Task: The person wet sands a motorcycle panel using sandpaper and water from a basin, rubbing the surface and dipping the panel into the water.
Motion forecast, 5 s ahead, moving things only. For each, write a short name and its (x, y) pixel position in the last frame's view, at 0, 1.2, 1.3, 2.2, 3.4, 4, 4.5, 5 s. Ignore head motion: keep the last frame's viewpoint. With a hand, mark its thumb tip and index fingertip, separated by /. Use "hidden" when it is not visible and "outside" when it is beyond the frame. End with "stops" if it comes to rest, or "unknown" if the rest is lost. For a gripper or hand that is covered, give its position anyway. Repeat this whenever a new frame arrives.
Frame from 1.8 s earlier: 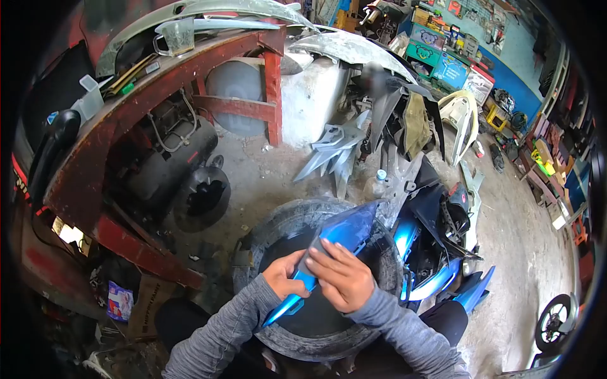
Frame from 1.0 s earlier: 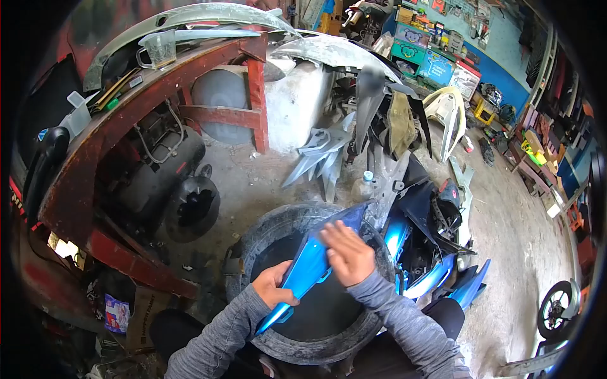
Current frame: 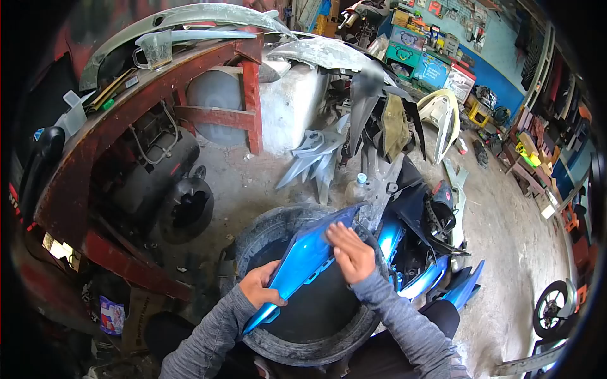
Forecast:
blue motorcycle panel: (305, 253) (289, 269) (291, 258) (286, 248) (288, 249) (297, 248) (292, 248) (294, 242)
small gray sandpaper piece: (330, 236) (298, 266) (298, 262) (287, 252) hidden hidden hidden (290, 260)
left hand: (284, 301)/(290, 264) (263, 319)/(280, 270) (262, 318)/(277, 265) (286, 270)/(285, 248) (283, 283)/(292, 251) (286, 283)/(298, 251) (281, 278)/(290, 243) (276, 272)/(286, 246)
right hand: (338, 247)/(330, 230) (310, 290)/(294, 267) (309, 287)/(292, 263) (300, 265)/(286, 244) (301, 262)/(288, 244) (305, 261)/(292, 243) (315, 259)/(307, 241) (304, 277)/(291, 259)

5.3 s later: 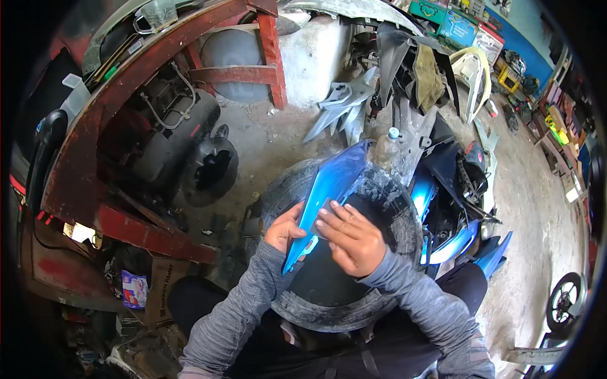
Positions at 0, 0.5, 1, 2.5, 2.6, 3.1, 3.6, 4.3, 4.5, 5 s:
blue motorcycle panel: (326, 194) (323, 198) (323, 200) (322, 207) (319, 203) (321, 205) (324, 201) (328, 196) (324, 202) (328, 198)
small gray sandpaper piece: (324, 215) (334, 208) (342, 203) (329, 198) (319, 221) (325, 211) (331, 208) (317, 207) (332, 202) (322, 227)
left hand: (300, 230)/(313, 203) (305, 231)/(316, 204) (305, 230)/(318, 201) (302, 235)/(322, 200) (288, 220)/(312, 196) (316, 218)/(317, 200) (318, 216)/(317, 200) (312, 220)/(321, 195) (320, 216)/(318, 201) (303, 205)/(318, 196)
right hand: (337, 239)/(322, 215) (344, 227)/(333, 210) (351, 218)/(342, 198) (341, 220)/(327, 198) (335, 235)/(318, 214) (339, 227)/(324, 203) (342, 224)/(331, 199) (334, 225)/(320, 201) (344, 217)/(332, 194) (336, 238)/(320, 218)

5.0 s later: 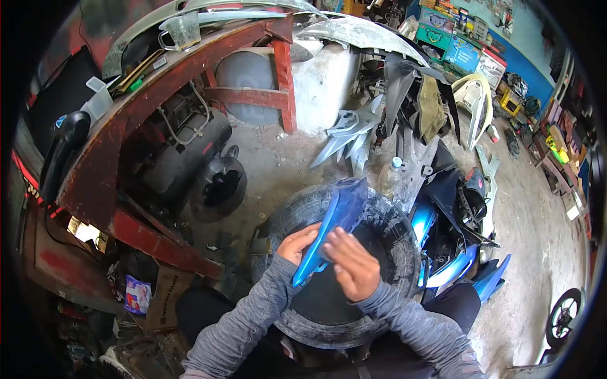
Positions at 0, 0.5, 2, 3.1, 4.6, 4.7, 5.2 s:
blue motorcycle panel: (334, 223) (328, 217) (324, 214) (326, 214) stops
small gray sandpaper piece: (328, 248) (323, 239) (325, 238) (306, 263) hidden hidden hidden
left hand: (312, 228)/(325, 221) (307, 229)/(318, 219) (316, 247)/(313, 212) (306, 217)/(320, 211) stops
right hand: (340, 258)/(327, 240) (338, 253)/(324, 232) (342, 253)/(325, 231) (322, 280)/(302, 266) (329, 282)/(308, 268) (329, 280)/(308, 265) (335, 271)/(319, 254)

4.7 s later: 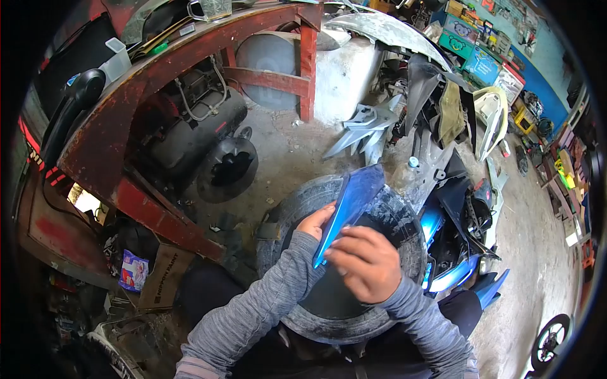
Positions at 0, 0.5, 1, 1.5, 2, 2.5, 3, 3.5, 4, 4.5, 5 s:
small gray sandpaper piece: hidden hidden (334, 250) (341, 238) (349, 227) (346, 240) (340, 243) (334, 246) hidden hidden hidden
left hand: (328, 203)/(344, 203) (324, 202)/(341, 202) (327, 205)/(341, 203) (331, 206)/(343, 203) (333, 208)/(346, 205) (331, 205)/(345, 203) (331, 204)/(345, 201) (332, 205)/(347, 203) (334, 211)/(349, 206) (337, 210)/(350, 205) (338, 216)/(349, 210)
right hand: (346, 272)/(328, 254) (352, 263)/(339, 244) (345, 267)/(329, 253) (353, 246)/(342, 231) (356, 239)/(347, 223) (353, 258)/(343, 241) (344, 281)/(330, 261) (347, 263)/(334, 246) (357, 248)/(345, 232) (364, 246)/(353, 230) (364, 251)/(352, 236)

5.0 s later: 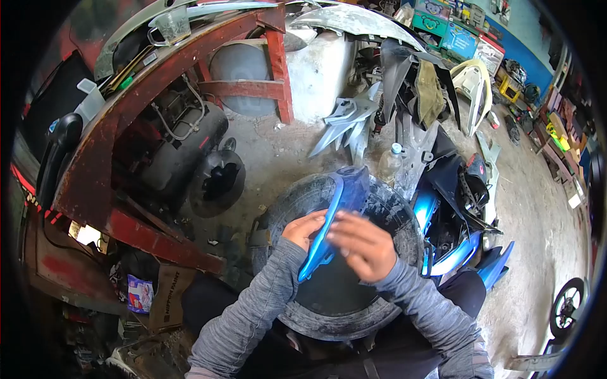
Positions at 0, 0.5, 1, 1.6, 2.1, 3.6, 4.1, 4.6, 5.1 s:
blue motorcycle panel: (332, 216) (328, 214) (329, 213) (330, 213) (333, 213) (338, 212) (335, 217) (342, 210) (342, 197)
small gray sandpaper piece: hidden (324, 236) hidden hidden hidden hidden (346, 214) (341, 237) (347, 219)
left hand: (318, 215)/(330, 208) (310, 208)/(325, 202) (313, 210)/(328, 203) (315, 208)/(330, 200) (318, 209)/(334, 201) (313, 227)/(328, 218) (313, 234)/(325, 223) (321, 259)/(328, 235) (317, 253)/(322, 228)
right hand: (347, 247)/(332, 234) (338, 255)/(320, 241) (332, 258)/(312, 242) (332, 262)/(312, 249) (326, 272)/(308, 254) (329, 269)/(321, 250) (350, 223)/(347, 207) (340, 250)/(336, 231) (336, 249)/(329, 229)

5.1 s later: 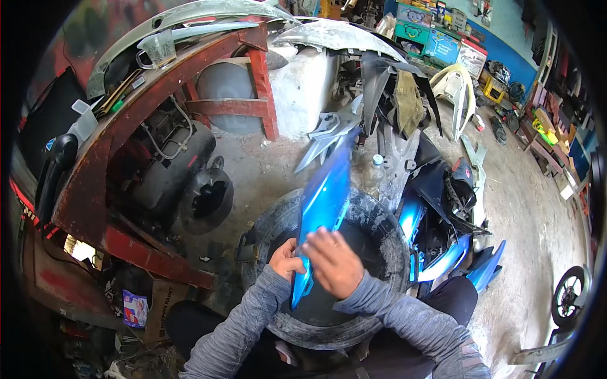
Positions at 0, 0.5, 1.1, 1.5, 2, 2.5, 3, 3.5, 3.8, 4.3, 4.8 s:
blue motorcycle panel: (322, 210) (321, 214) (313, 215) (315, 218) (331, 213) (326, 221) (317, 212) (326, 207) (326, 215) (320, 228) (324, 232)
small gray sandpaper piece: (328, 231) (332, 214) (325, 233) (343, 216) (338, 215) (334, 214) (338, 211) (344, 209) (346, 203) (344, 214) (337, 226)
left hand: (301, 264)/(305, 241) (301, 273)/(307, 251) (283, 271)/(290, 249) (284, 271)/(289, 252) (293, 277)/(298, 259) (292, 276)/(292, 263) (285, 273)/(282, 262) (273, 273)/(282, 254) (274, 275)/(290, 251) (272, 268)/(286, 244) (298, 268)/(287, 239)
right hand: (318, 260)/(310, 241) (338, 219)/(335, 201) (337, 254)/(321, 237) (346, 234)/(335, 217) (320, 253)/(307, 231) (335, 231)/(330, 210) (325, 231)/(315, 210) (355, 228)/(342, 206) (357, 221)/(347, 200) (354, 228)/(340, 213) (342, 236)/(333, 223)

